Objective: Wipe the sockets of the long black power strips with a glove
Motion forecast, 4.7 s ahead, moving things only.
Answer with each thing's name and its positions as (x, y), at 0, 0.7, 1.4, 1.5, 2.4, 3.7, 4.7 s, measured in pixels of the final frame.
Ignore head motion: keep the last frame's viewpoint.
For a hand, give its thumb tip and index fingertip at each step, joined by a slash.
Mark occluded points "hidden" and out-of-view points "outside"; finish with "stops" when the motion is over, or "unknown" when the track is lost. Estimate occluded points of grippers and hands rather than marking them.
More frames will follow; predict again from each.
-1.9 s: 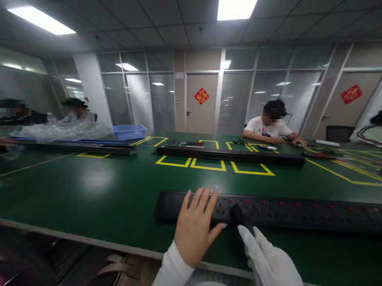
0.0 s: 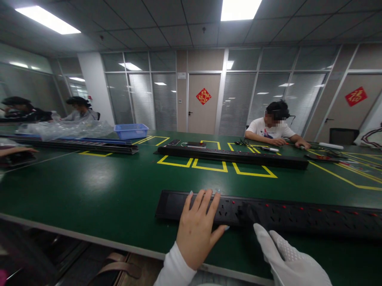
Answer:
long black power strip: (279, 215) (280, 216) (279, 216) (278, 216) (272, 216) stops
black plug with cable: hidden hidden (239, 221) (238, 221) (234, 220) stops
left hand: (226, 220)/(221, 193) (226, 221)/(221, 193) (228, 225)/(220, 193) (226, 224)/(219, 193) (222, 220)/(227, 196) (228, 223)/(229, 199) (232, 230)/(231, 200)

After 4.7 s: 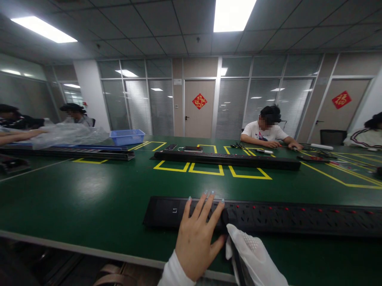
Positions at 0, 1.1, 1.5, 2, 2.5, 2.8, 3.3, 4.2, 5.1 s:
right hand: (234, 221)/(232, 259) (229, 224)/(228, 255) (227, 224)/(226, 253) (229, 223)/(226, 254) (230, 224)/(227, 255) (231, 223)/(227, 255) stops

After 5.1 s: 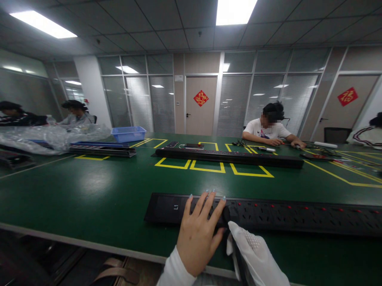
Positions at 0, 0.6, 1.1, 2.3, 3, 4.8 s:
black plug with cable: (228, 221) (228, 221) (228, 221) (228, 221) (228, 221) (251, 220)
right hand: (234, 219)/(229, 252) (232, 220)/(228, 252) (231, 220)/(227, 252) (233, 221)/(229, 252) (233, 221)/(230, 253) (256, 220)/(251, 229)

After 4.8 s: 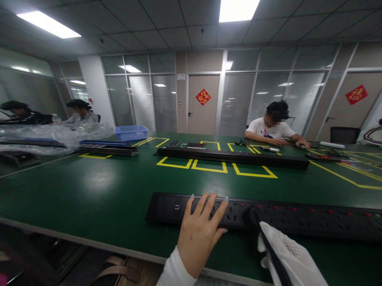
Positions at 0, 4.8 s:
left hand: (225, 224)/(228, 200) (214, 219)/(220, 200)

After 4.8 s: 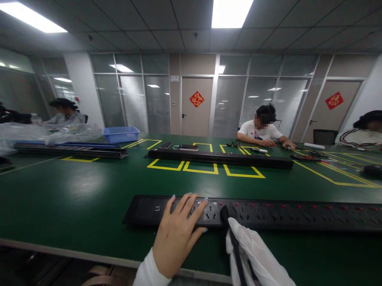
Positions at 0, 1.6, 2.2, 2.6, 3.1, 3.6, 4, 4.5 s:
long black power strip: (254, 214) (243, 219) stops
left hand: (202, 219)/(208, 200) (216, 225)/(215, 197) stops

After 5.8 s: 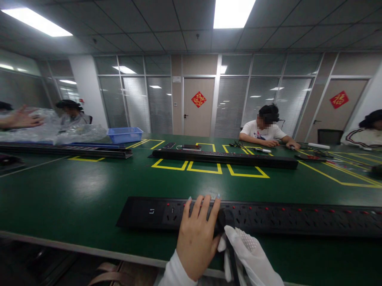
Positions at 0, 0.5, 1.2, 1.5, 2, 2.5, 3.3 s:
black plug with cable: (226, 223) (227, 223) (227, 223) (227, 223) (227, 223) (227, 223) (253, 221)
right hand: (223, 225)/(225, 231) (218, 232)/(216, 241) (221, 228)/(220, 232) (220, 229)/(219, 235) (220, 230)/(219, 244) (218, 229)/(222, 248) (249, 227)/(247, 238)

